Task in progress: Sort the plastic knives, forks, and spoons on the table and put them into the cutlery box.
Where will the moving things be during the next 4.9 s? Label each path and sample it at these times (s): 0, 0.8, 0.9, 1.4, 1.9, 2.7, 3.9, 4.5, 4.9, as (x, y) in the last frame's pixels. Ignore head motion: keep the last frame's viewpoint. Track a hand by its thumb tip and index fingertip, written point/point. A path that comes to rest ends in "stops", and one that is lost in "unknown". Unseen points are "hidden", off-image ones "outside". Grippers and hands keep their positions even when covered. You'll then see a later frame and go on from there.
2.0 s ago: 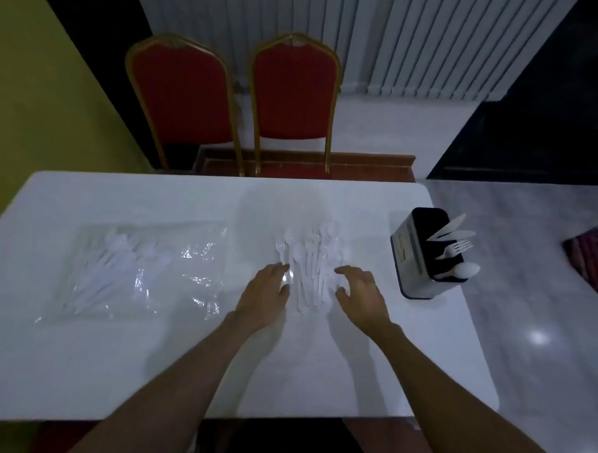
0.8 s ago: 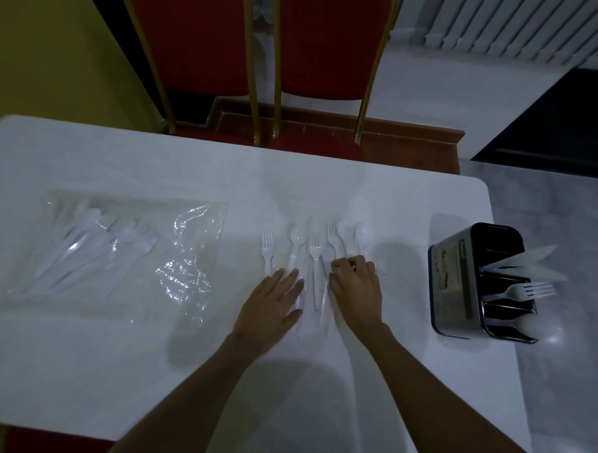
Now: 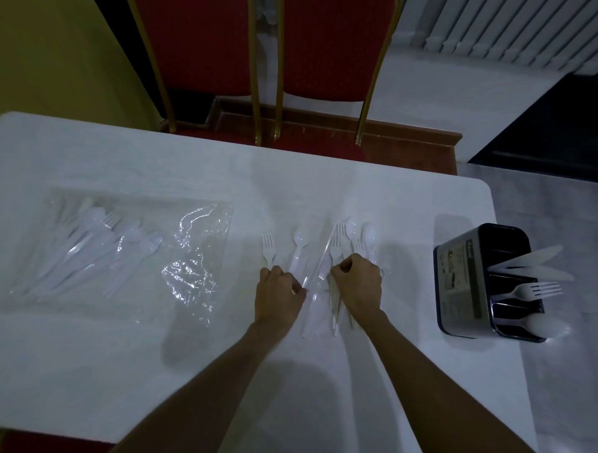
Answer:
white plastic knife: (313, 262) (308, 255) (307, 254) (309, 247) (266, 266) (258, 268) (510, 218) (526, 255) hidden
white plastic knife: hidden hidden hidden hidden (312, 291) (303, 295) (587, 244) (539, 261) hidden
left hand: (305, 284)/(298, 285) (296, 284)/(291, 287) (296, 267)/(295, 264) (305, 247)/(298, 246) (269, 282)/(262, 288) (247, 289)/(253, 272) (517, 237)/(511, 229) (479, 249)/(488, 228) (358, 300)/(345, 263)
right hand: (340, 269)/(341, 274) (342, 266)/(343, 267) (344, 266)/(345, 266) (346, 270)/(346, 270) (306, 295)/(318, 303) (301, 297)/(308, 305) (561, 253)/(584, 272) (571, 241)/(560, 257) (432, 257)/(426, 243)

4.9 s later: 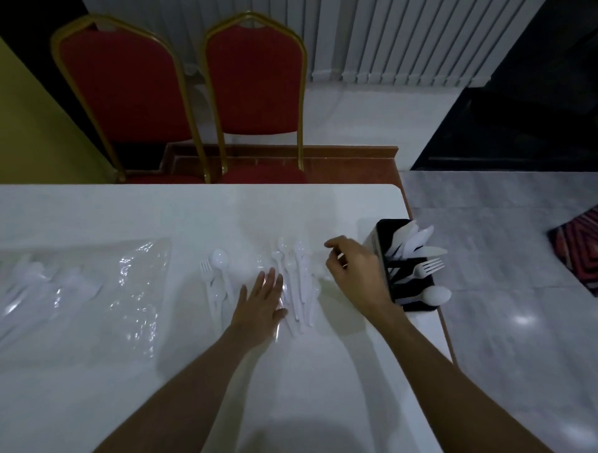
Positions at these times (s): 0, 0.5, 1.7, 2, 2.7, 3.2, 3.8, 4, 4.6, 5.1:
bunch of white plastic knives: hidden (249, 304) (256, 294) (251, 297) (243, 297) (237, 286) (239, 293) (242, 290) (378, 210) (389, 214)
white plastic knife: hidden hidden hidden hidden hidden (300, 291) (301, 292) (310, 281) (446, 230) (446, 228)
left hand: (287, 305)/(278, 275) (250, 309)/(244, 294) (263, 300)/(252, 300) (260, 304)/(248, 307) (251, 304)/(245, 309) (241, 293)/(232, 305) (243, 301)/(235, 312) (249, 298)/(240, 307) (393, 231)/(390, 228) (401, 226)/(395, 226)
right hand: (332, 255)/(328, 244) (293, 294)/(294, 292) (298, 290)/(308, 291) (292, 298)/(293, 293) (297, 296)/(301, 295) (296, 307)/(309, 300) (300, 303)/(305, 309) (302, 301)/(311, 304) (424, 237)/(441, 237) (420, 237)/(439, 244)

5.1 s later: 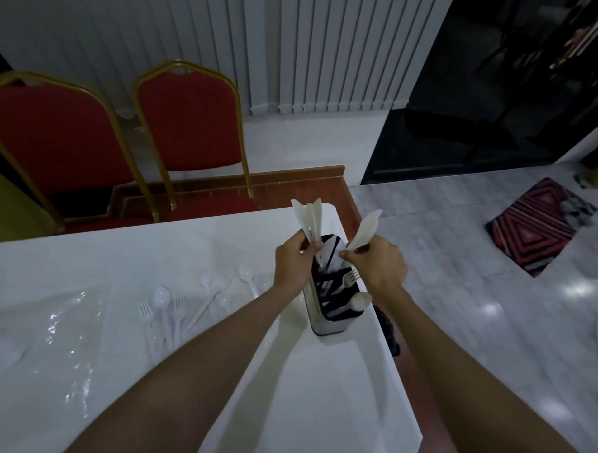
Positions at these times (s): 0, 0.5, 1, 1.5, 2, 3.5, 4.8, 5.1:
bunch of white plastic knives: (313, 232) (322, 258) (323, 249) (323, 249) hidden hidden hidden hidden
white plastic knife: (360, 238) (334, 256) hidden hidden hidden hidden hidden hidden
bunch of white plastic forks and a spoon: hidden hidden hidden hidden hidden (170, 332) (135, 329) (116, 338)
bunch of white plastic forks: hidden hidden hidden hidden hidden (263, 307) (228, 311) (216, 303)
left hand: (321, 242)/(318, 243) (317, 263)/(319, 261) (229, 299)/(236, 281) (169, 375)/(159, 345) (157, 367)/(137, 363) (181, 339)/(170, 351) (150, 333)/(139, 346) (133, 338)/(127, 355)
right hand: (340, 249)/(357, 253) (340, 259)/(342, 246) (281, 263)/(271, 248) (237, 334)/(238, 308) (238, 324)/(242, 315) (253, 310)/(257, 305) (218, 312)/(221, 322) (198, 296)/(214, 293)

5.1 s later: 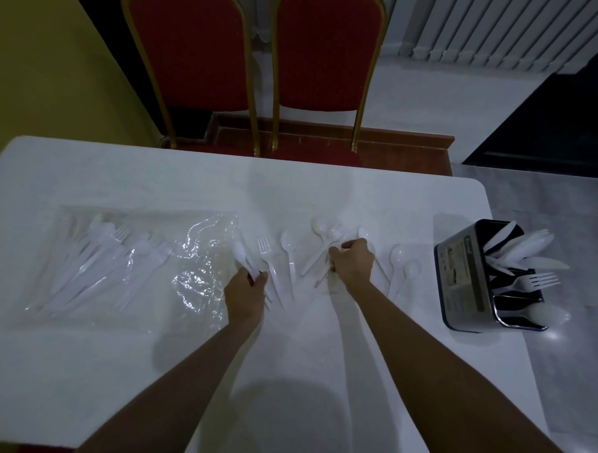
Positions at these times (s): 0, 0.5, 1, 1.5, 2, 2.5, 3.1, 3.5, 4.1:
bunch of white plastic forks and a spoon: (251, 269) (262, 264) (282, 250) (477, 232) (518, 259) (534, 277) (524, 281) stops
bunch of white plastic forks: (338, 260) (331, 254) (368, 252) (563, 272) (523, 270) (522, 280) stops
bunch of white plastic spoons: hidden hidden hidden (294, 260) (294, 260) (294, 260) (294, 260) (292, 253) (318, 243)
left hand: (263, 273)/(257, 288) (275, 275)/(267, 283) (287, 252)/(274, 267) (500, 257)/(469, 267) (532, 275)/(510, 273) (537, 292)/(539, 259) (451, 275)/(465, 260) (301, 273)/(282, 272) (331, 250)/(318, 254)
right hand: (328, 249)/(341, 250) (322, 253)/(329, 256) (351, 253)/(355, 252) (560, 271)/(574, 285) (531, 284)/(543, 280) (540, 290)/(541, 273) (575, 271)/(562, 249) (404, 288)/(412, 280) (393, 285)/(410, 288)

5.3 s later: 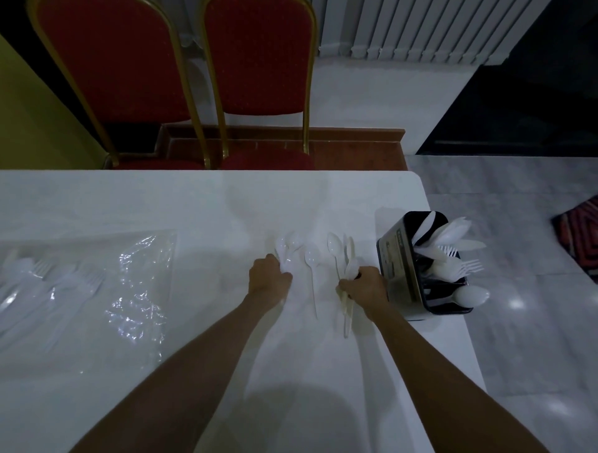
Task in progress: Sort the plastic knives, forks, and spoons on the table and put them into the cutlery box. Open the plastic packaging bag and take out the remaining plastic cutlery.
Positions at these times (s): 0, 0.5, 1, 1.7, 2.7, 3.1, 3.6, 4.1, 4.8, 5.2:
clear plastic bag of cutlery: (73, 302) (73, 302) (73, 302) (73, 302) (73, 302) (73, 302) (73, 302) (58, 301) (39, 311) (39, 313)
bunch of white plastic spoons: (283, 262) (312, 272) (302, 277) (453, 256) (492, 321) (492, 321) hidden hidden hidden hidden
bunch of white plastic spoons: (348, 278) (351, 284) (356, 278) (518, 286) (503, 325) (503, 325) hidden hidden hidden hidden
left hand: (286, 274)/(278, 273) (333, 277)/(311, 284) (312, 290)/(300, 284) (454, 274)/(446, 265) (405, 297)/(424, 267) (289, 276)/(295, 258) (156, 316)/(140, 292) (126, 310)/(134, 313) (111, 321)/(111, 319) (104, 322)/(110, 321)
right hand: (339, 286)/(344, 285) (341, 293)/(345, 292) (345, 287)/(353, 282) (480, 286)/(495, 291) (492, 278)/(492, 269) (364, 264)/(361, 263) (208, 296)/(201, 293) (146, 294)/(146, 303) (114, 300)/(118, 303) (113, 298)/(122, 306)

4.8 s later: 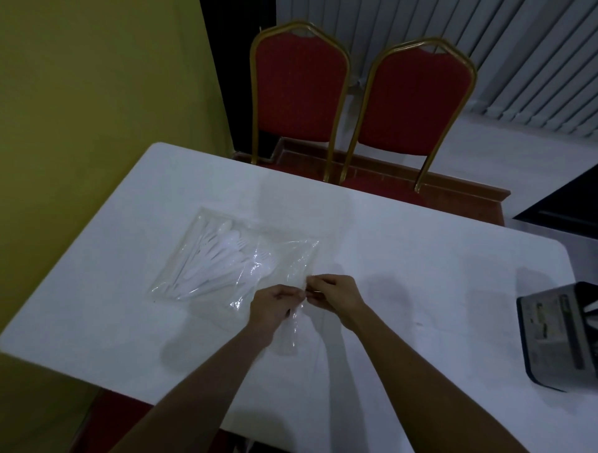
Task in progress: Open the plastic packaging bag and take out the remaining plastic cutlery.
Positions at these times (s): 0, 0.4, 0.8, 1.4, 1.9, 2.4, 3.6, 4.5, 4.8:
clear plastic bag of cutlery: (235, 271) (237, 272) (238, 272) (238, 271) (237, 271) (235, 271) (235, 272) (257, 277) (259, 278)
left hand: (306, 297)/(303, 295) (301, 296)/(305, 297) (309, 299)/(311, 298) (319, 299)/(311, 290) (300, 284)/(301, 282) (304, 273)/(305, 274) (300, 286)/(305, 286) (301, 252)/(301, 256) (329, 252)/(322, 260)
right hand: (308, 281)/(306, 284) (310, 279)/(310, 287) (312, 284)/(314, 287) (317, 276)/(320, 284) (311, 274)/(315, 282) (308, 278)/(313, 279) (316, 285)/(308, 291) (338, 273)/(349, 284) (320, 324)/(316, 314)

